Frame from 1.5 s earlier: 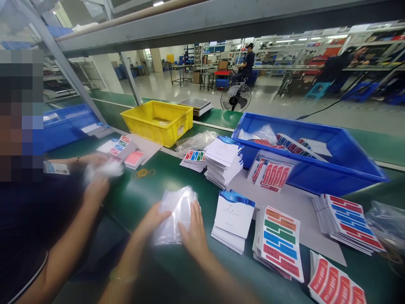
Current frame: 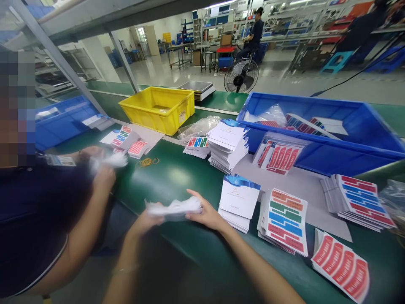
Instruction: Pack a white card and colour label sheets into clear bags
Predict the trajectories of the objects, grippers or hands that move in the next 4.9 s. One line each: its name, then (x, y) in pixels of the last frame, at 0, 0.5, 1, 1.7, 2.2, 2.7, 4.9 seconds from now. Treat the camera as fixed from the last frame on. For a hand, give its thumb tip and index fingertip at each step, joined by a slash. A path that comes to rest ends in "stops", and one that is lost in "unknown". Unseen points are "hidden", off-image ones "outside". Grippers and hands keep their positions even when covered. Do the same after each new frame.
stack of clear plastic bags: (174, 209) (175, 203) (178, 195) (182, 194) (182, 188) stops
white card with blue header: (239, 197) (239, 197) (239, 197) (239, 197) (234, 201) (219, 249) (231, 260)
left hand: (166, 218)/(166, 215) (165, 208)/(164, 200) (169, 189)/(169, 185) (190, 189)/(177, 178) (197, 209)/(191, 190) (198, 243)/(207, 226) (219, 250)/(232, 242)
right hand: (185, 218)/(186, 194) (188, 217)/(190, 193) (191, 196)/(191, 188) (223, 214)/(227, 195) (229, 217)/(224, 200) (247, 292)/(237, 255) (298, 206)/(293, 202)

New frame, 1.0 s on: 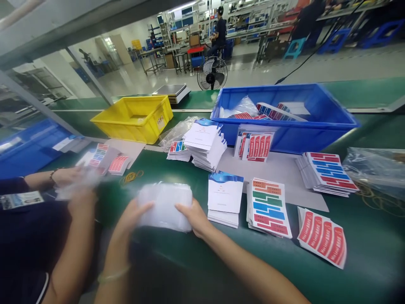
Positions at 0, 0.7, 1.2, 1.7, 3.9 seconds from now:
stack of clear plastic bags: (165, 206) (171, 203) (169, 197) stops
white card with blue header: (225, 192) (225, 193) (221, 199) (209, 254) (223, 262)
left hand: (155, 202)/(156, 197) (177, 197)/(163, 187) (188, 215)/(179, 197) (190, 252)/(199, 231) (210, 255)/(223, 242)
right hand: (176, 205)/(177, 195) (212, 214)/(214, 194) (218, 217)/(211, 200) (238, 294)/(224, 257) (276, 191)/(272, 188)

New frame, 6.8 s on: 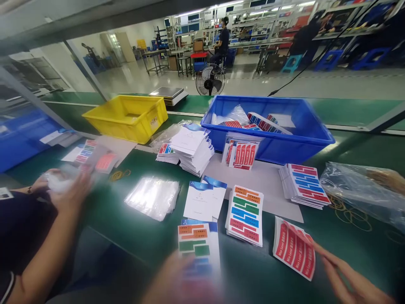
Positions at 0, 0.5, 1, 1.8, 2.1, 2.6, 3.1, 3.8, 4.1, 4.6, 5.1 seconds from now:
white card with blue header: hidden (195, 229) (193, 250) (193, 250) (200, 254) hidden hidden hidden hidden hidden (204, 261)
red label sheet: hidden (181, 238) (192, 252) (198, 254) (200, 255) (204, 257) (210, 260) (198, 271) (196, 269) (201, 269) (203, 268)
clear plastic bag: hidden hidden hidden (151, 195) (145, 193) (150, 186) (142, 177) (200, 243) (200, 247) (191, 253) (107, 238)

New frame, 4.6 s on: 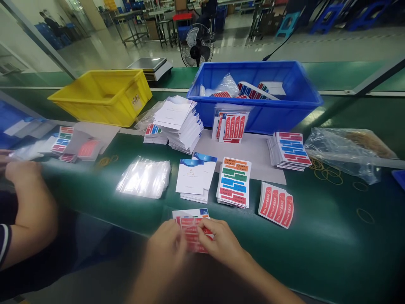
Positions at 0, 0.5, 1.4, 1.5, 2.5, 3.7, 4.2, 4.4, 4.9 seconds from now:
red label sheet: (193, 232) (196, 232) (201, 232) (200, 230) (179, 217) (193, 228) (192, 227) (209, 181) (230, 128)
clear plastic bag: (184, 221) (94, 218) (160, 218) (159, 217) (181, 216) (193, 226) (192, 226) (207, 181) (230, 126)
left hand: (182, 230)/(180, 245) (100, 231)/(95, 239) (181, 218)/(183, 224) (182, 219)/(185, 222) (188, 233)/(191, 241) (180, 231)/(180, 236) (187, 230)/(193, 234) (164, 202)/(157, 182) unknown
right hand: (199, 227)/(200, 239) (207, 233)/(200, 214) (201, 223)/(197, 228) (200, 222)/(198, 226) (188, 227)/(190, 227) (206, 224)/(205, 230) (198, 223)/(198, 234) (221, 161)/(217, 166) (228, 133)/(223, 119)

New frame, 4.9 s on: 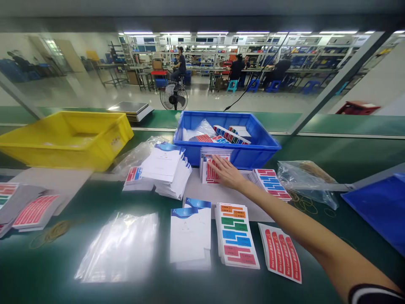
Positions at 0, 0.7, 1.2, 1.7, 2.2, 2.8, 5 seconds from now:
white card with blue header: (187, 234) (184, 232) (183, 238) (173, 303) outside outside hidden
multicolour label sheet: (237, 235) (237, 235) (237, 235) (237, 235) (239, 236) outside hidden
right hand: (216, 175)/(209, 162) (176, 269)/(173, 241) (186, 268)/(178, 245) (232, 296)/(223, 265) (241, 218)/(238, 210) (257, 277)/(259, 284) outside

